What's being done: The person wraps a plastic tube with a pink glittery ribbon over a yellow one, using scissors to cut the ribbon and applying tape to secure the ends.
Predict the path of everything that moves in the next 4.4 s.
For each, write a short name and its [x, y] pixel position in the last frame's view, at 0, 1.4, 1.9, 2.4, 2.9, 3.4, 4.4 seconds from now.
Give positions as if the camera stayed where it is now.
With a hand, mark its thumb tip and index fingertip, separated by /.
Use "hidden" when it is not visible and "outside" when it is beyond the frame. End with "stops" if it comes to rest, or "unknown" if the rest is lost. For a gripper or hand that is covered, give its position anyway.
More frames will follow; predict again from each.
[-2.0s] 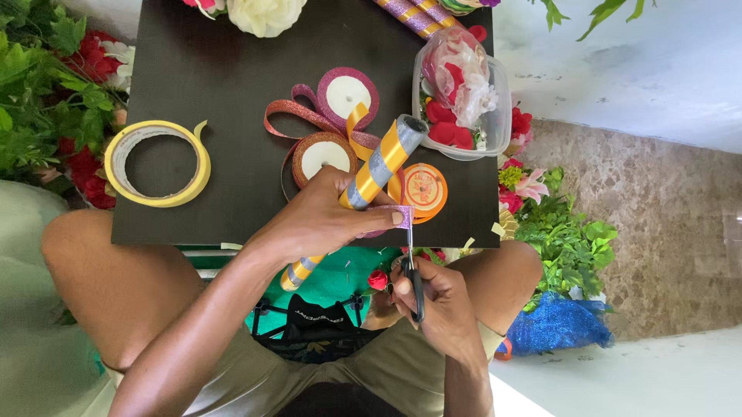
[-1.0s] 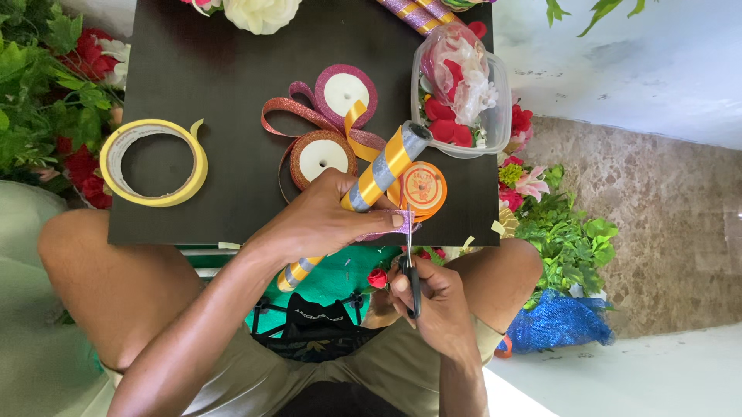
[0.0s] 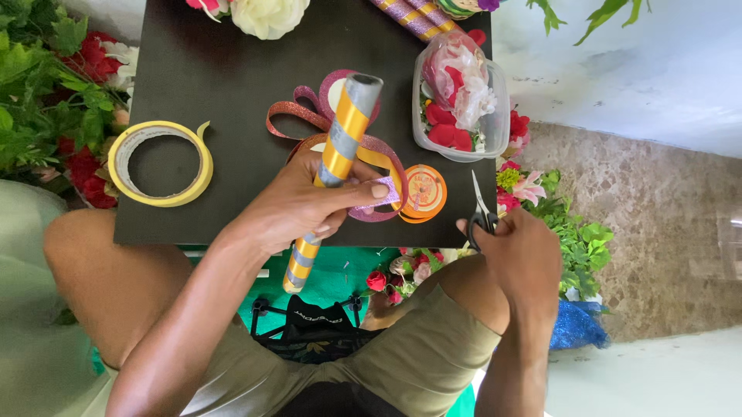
gray tube with yellow spiral stripes: [330, 183] [303, 165] [323, 189] [327, 182] [316, 192] [309, 184] [308, 185]
pink glitter ribbon: [386, 192] [363, 171] [382, 185] [389, 153] [382, 144] [387, 158] [390, 166]
black-handled scissors: [481, 212] [443, 198] stops
left hand: [388, 194]/[379, 199] [365, 161]/[355, 162] [384, 181]/[378, 183] [335, 120]/[367, 160] [361, 158]/[366, 152] [366, 158]/[368, 117] [372, 155]/[372, 123]
right hand: [461, 224]/[507, 249] [402, 276]/[397, 271] [380, 206]/[396, 180] [387, 148]/[386, 143] [375, 132]/[383, 132] [378, 138]/[390, 147] [387, 147]/[396, 155]

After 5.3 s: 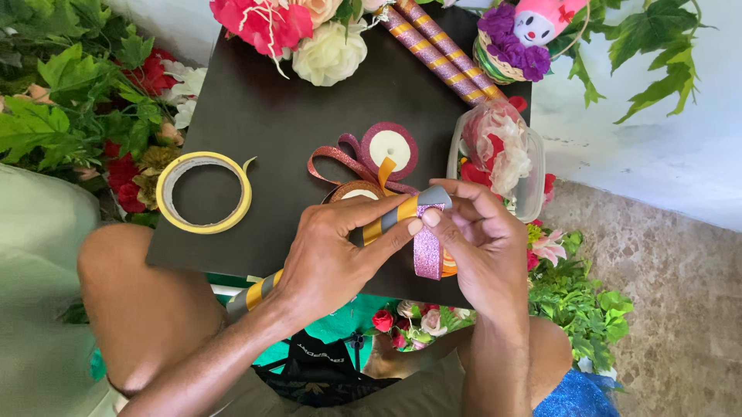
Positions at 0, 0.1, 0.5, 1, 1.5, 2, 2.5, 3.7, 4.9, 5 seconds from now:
gray tube with yellow spiral stripes: [340, 250] [342, 251] [345, 249] [325, 243] [322, 237] [312, 252] [315, 267] [316, 264] stops
pink glitter ribbon: [428, 241] [430, 241] [426, 248] [409, 230] [399, 230] [400, 244] [415, 266] [415, 265] [414, 256] [415, 256]
small piece of masking tape: hidden hidden hidden hidden [325, 288] [310, 308] [444, 242] [425, 225] [421, 213] [422, 212]
left hand: [417, 224]/[419, 190] [416, 226]/[418, 193] [417, 224]/[417, 230] [396, 211]/[388, 228] [387, 210]/[348, 239] [387, 224]/[393, 224] [402, 248]/[366, 269] [405, 246]/[366, 267] [405, 232]/[386, 241] [405, 234]/[385, 236]
right hand: [427, 216]/[437, 182] [429, 217]/[439, 183] [424, 223]/[431, 191] [432, 280]/[430, 285] [330, 295]/[326, 295] [318, 312]/[317, 319] [451, 248]/[451, 239] [423, 239]/[434, 208] [417, 231]/[409, 204] [419, 218]/[404, 198]

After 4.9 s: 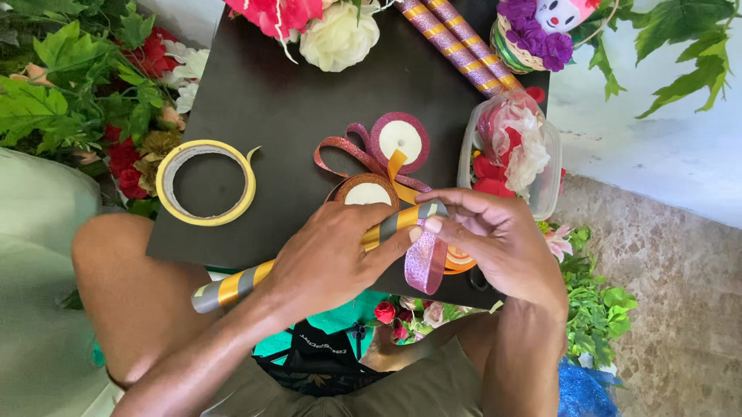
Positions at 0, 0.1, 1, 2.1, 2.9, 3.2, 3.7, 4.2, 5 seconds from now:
gray tube with yellow spiral stripes: [321, 254] [319, 256] [314, 257] [317, 255] [352, 261] [358, 259] [366, 265] [365, 268] [373, 255]
pink glitter ribbon: [423, 255] [424, 255] [423, 255] [422, 251] [420, 199] [422, 198] [427, 202] stops
small piece of masking tape: [431, 210] [432, 208] [434, 208] hidden [413, 153] [417, 152] [439, 174] [441, 179] [436, 168]
left hand: [416, 230]/[394, 238] [415, 232]/[393, 233] [411, 238]/[390, 230] [411, 226]/[397, 229] [404, 182]/[409, 219] [407, 179]/[407, 217] [411, 182]/[411, 225] [414, 184]/[415, 225] [411, 174]/[407, 241]
right hand: [427, 228]/[419, 200] [429, 214]/[414, 193] [433, 211]/[420, 207] [426, 214]/[412, 200] [413, 203]/[409, 221] [419, 204]/[412, 216] [421, 211]/[419, 213] [424, 211]/[427, 196] [424, 211]/[417, 210]

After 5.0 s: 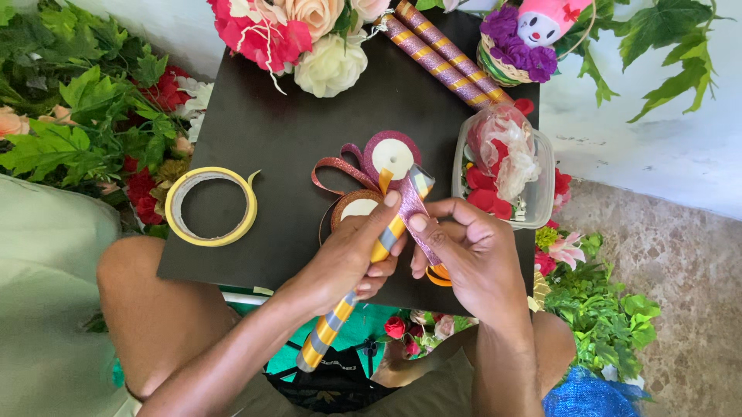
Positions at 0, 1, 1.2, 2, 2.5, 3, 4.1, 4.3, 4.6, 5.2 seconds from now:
left hand: [397, 189]/[398, 253] [389, 185]/[396, 253] [388, 184]/[395, 254] [393, 187]/[408, 262] [387, 182]/[391, 248] [381, 178]/[388, 249] [389, 183]/[397, 259] [402, 194]/[406, 260] [388, 178]/[389, 251] [379, 175]/[385, 248]
right hand: [413, 223]/[408, 223] [413, 223]/[412, 237] [413, 224]/[410, 235] [415, 225]/[404, 231] [406, 224]/[406, 240] [410, 219]/[406, 238] [410, 223]/[399, 228] [413, 220]/[403, 223] [408, 224]/[405, 235] [409, 217]/[406, 233]

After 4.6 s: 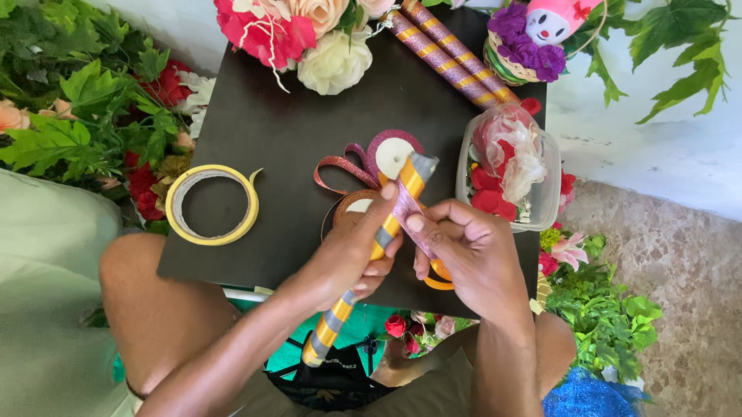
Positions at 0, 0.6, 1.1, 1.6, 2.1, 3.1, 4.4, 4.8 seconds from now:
gray tube with yellow spiral stripes: [369, 259] [367, 262] [368, 267] [368, 270] [374, 262] [368, 249] [379, 254] [377, 242]
small piece of masking tape: hidden hidden hidden [434, 173] [438, 174] [416, 147] [433, 160] [426, 151]
left hand: [392, 179]/[392, 254] [382, 177]/[388, 251] [384, 176]/[386, 255] [386, 178]/[383, 257] [394, 181]/[405, 260] [374, 174]/[386, 245] [397, 184]/[405, 258] [399, 191]/[394, 258]
right hand: [412, 226]/[408, 237] [412, 219]/[409, 236] [412, 221]/[408, 238] [412, 225]/[410, 228] [412, 222]/[398, 222] [415, 214]/[410, 225] [414, 223]/[404, 218] [414, 216]/[402, 208]

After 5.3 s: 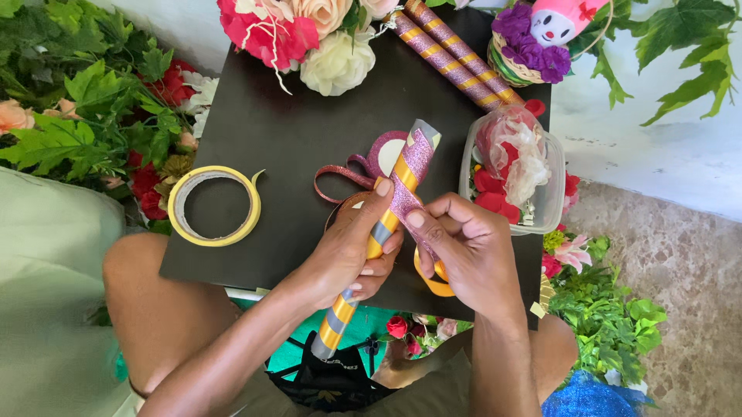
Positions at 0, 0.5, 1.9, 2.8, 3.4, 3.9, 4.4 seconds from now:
gray tube with yellow spiral stripes: [374, 240] [378, 245] [376, 231] [378, 242] [380, 249] [391, 233] [383, 230]
left hand: [380, 176]/[388, 248] [379, 180]/[387, 253] [385, 172]/[389, 247] [383, 176]/[382, 253] [385, 185]/[379, 261] [403, 198]/[406, 260] [394, 187]/[399, 249]
right hand: [412, 217]/[409, 234] [411, 220]/[408, 235] [415, 217]/[411, 224] [412, 218]/[409, 227] [410, 223]/[400, 225] [418, 219]/[408, 214] [406, 223]/[397, 218]

